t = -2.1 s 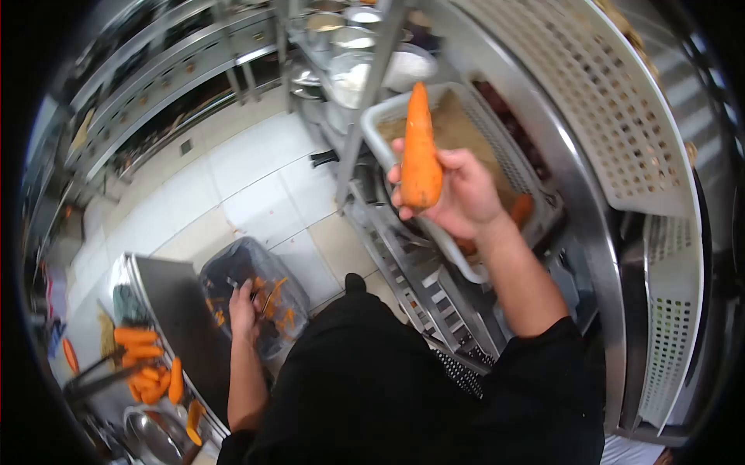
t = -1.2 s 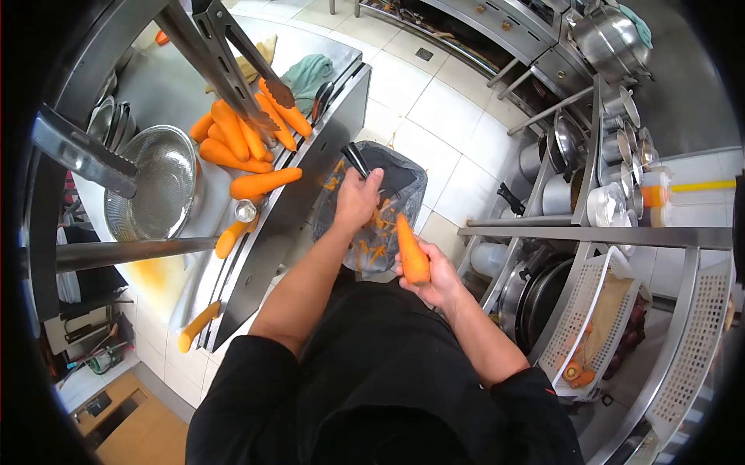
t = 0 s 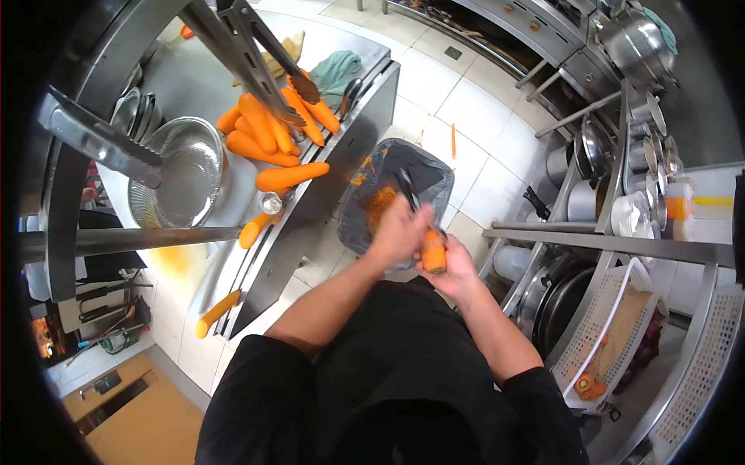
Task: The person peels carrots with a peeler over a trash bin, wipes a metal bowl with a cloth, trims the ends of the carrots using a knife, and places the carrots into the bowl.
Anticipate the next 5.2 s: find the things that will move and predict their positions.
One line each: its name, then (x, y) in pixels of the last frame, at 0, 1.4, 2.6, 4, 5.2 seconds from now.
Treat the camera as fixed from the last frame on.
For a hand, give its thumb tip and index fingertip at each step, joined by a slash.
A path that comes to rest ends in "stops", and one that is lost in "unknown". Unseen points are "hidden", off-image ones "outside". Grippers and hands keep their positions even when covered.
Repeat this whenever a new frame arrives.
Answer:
black-handled vegetable peeler: (411, 195) (409, 202) (365, 171) (370, 169) (359, 175)
tapered orange carrot: (433, 249) (428, 254) (415, 248) (413, 244) (429, 231)
left hand: (431, 209)/(423, 209) (424, 211)/(416, 205) (385, 175)/(378, 180) (389, 172)/(380, 179) (376, 179)/(366, 187)
right hand: (440, 233)/(421, 236) (432, 236)/(415, 231) (426, 238)/(406, 236) (423, 236)/(405, 243) (444, 227)/(421, 224)

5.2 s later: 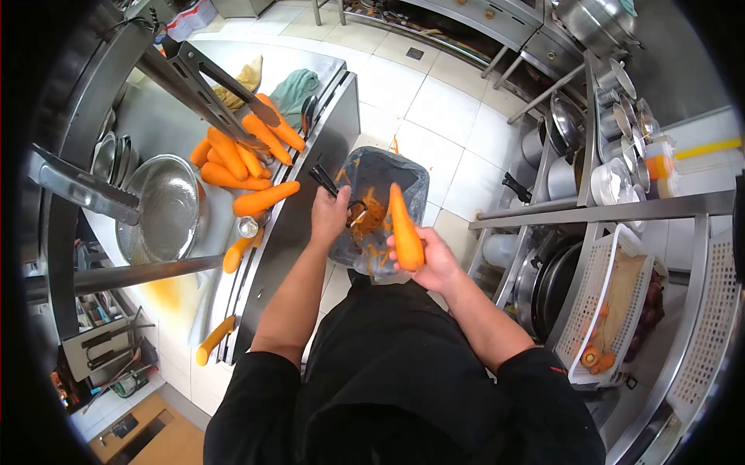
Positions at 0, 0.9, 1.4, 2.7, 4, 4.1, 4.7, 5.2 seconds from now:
black-handled vegetable peeler: (331, 187) (364, 178) (346, 177) (380, 193) (371, 194) (342, 180) (343, 185) (324, 236)
tapered orange carrot: (404, 231) (401, 257) (401, 258) (414, 263) (402, 261) (394, 262) (386, 256) (296, 217)
left hand: (347, 189)/(339, 198) (385, 185)/(374, 191) (366, 182)/(357, 186) (397, 201)/(391, 205) (394, 206)/(383, 206) (358, 187)/(347, 190) (362, 198)/(350, 198) (336, 240)/(334, 237)
right hand: (418, 225)/(395, 226) (385, 261)/(386, 229) (382, 262)/(393, 226) (399, 270)/(403, 238) (383, 266)/(385, 240) (377, 269)/(378, 240) (366, 254)/(373, 237) (288, 231)/(288, 190)

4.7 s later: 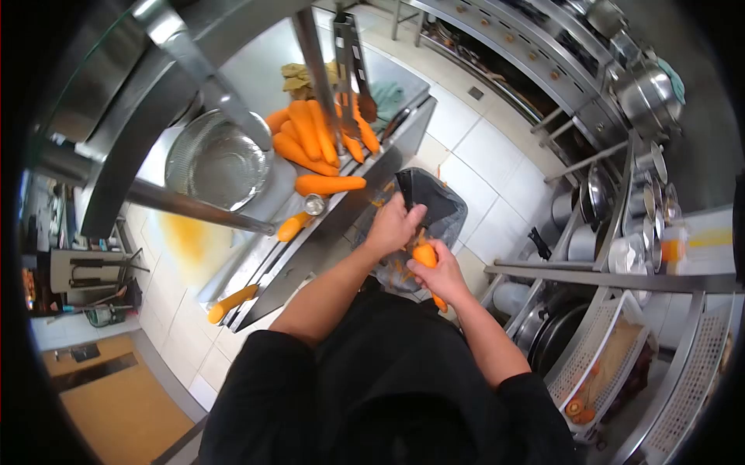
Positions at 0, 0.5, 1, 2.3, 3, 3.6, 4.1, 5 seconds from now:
black-handled vegetable peeler: (407, 195) (369, 237) hidden (457, 251) (487, 202) (446, 193) (419, 181) (437, 189)
tapered orange carrot: (428, 270) (367, 210) hidden hidden (298, 146) stops
tapered orange carrot: hidden hidden hidden (590, 391) (556, 271) (472, 234) (439, 255) (451, 258)
left hand: (422, 212)/(409, 208) (380, 244)/(377, 241) (380, 225)/(381, 205) (462, 262)/(450, 263) (500, 218)/(496, 219) (460, 202)/(459, 206) (437, 191)/(430, 197) (456, 202)/(443, 205)
right hand: (411, 263)/(419, 249) (355, 219)/(361, 183) (348, 194)/(350, 176) (588, 391)/(601, 381) (566, 279)/(549, 263) (484, 226)/(466, 226) (451, 247)/(431, 248) (458, 250)/(442, 251)

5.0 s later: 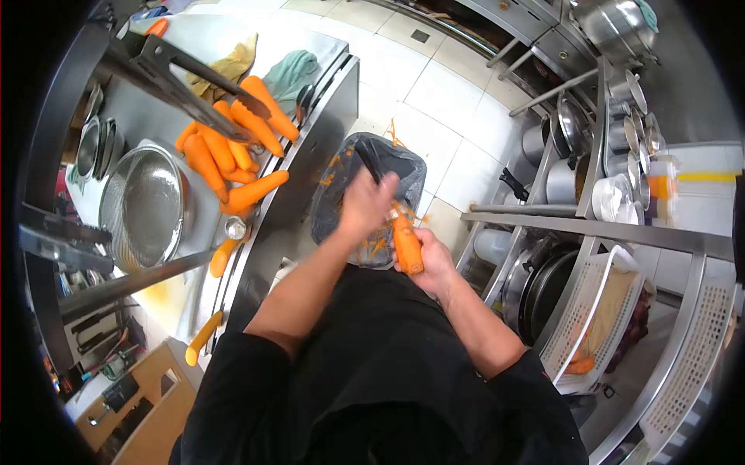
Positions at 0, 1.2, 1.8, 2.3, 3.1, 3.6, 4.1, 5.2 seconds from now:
black-handled vegetable peeler: (372, 166) (368, 183) (368, 169) (399, 210) (377, 207) (383, 226) (386, 231) (335, 179)
left hand: (397, 178)/(384, 182) (390, 191)/(381, 194) (388, 179)/(375, 177) (415, 225)/(412, 220) (405, 219)/(394, 227) (407, 250)/(403, 249) (410, 268)/(410, 264) (364, 193)/(358, 196)

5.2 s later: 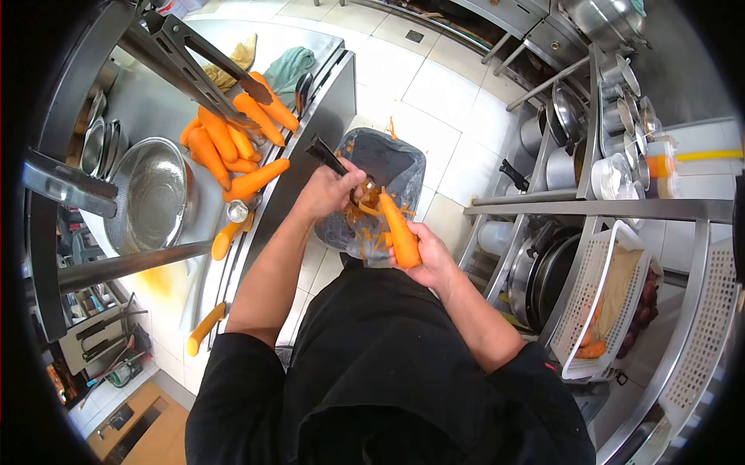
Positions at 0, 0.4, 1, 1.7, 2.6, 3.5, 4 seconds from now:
black-handled vegetable peeler: (334, 163) (333, 162) (371, 187) (355, 162) (366, 174) (313, 163) (391, 151)
tapered orange carrot: (399, 232) (399, 232) (400, 243) (393, 230) (405, 237) (441, 219) (409, 236)
left hand: (363, 175)/(357, 179) (362, 173)/(357, 179) (393, 201)/(386, 206) (382, 179)/(376, 186) (393, 191)/(389, 196) (345, 166)/(340, 173) (413, 171)/(400, 177)
right hand: (410, 221)/(392, 226) (411, 220)/(391, 227) (407, 225)/(385, 225) (393, 238)/(388, 218) (405, 234)/(391, 216) (470, 203)/(439, 180) (396, 231)/(396, 197)

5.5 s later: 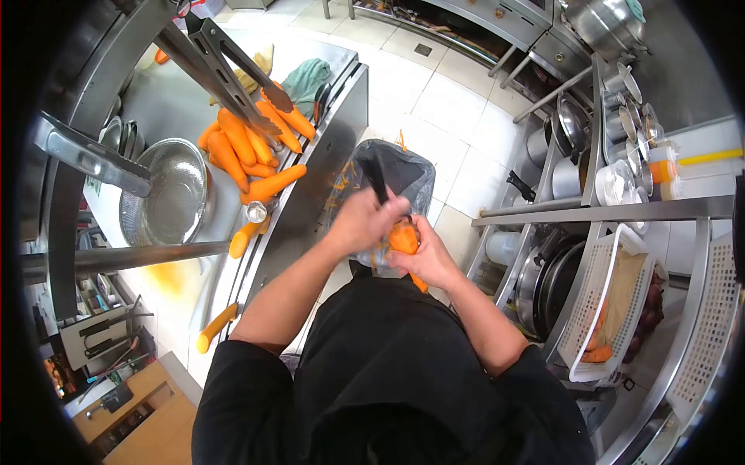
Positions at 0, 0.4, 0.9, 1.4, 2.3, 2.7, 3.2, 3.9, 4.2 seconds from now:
black-handled vegetable peeler: (378, 184) (374, 176) (376, 178) (376, 182) (385, 186) (400, 193) (394, 191) (377, 168) (369, 170)
tapered orange carrot: (406, 248) (401, 242) (408, 248) (410, 249) (416, 246) (423, 250) stops
left hand: (403, 200)/(392, 212) (397, 188)/(383, 195) (404, 194)/(394, 206) (401, 194)/(392, 204) (413, 199)/(403, 210) (426, 206)/(412, 223) (421, 204)/(408, 215) (408, 176)/(398, 203) (402, 178)/(396, 199)
right hand: (389, 254)/(397, 223) (389, 257)/(394, 224) (392, 255)/(398, 221) (392, 258)/(397, 221) (402, 257)/(402, 208) (410, 250)/(408, 207) (409, 254)/(408, 207) (415, 248)/(406, 219) (414, 249)/(408, 223)

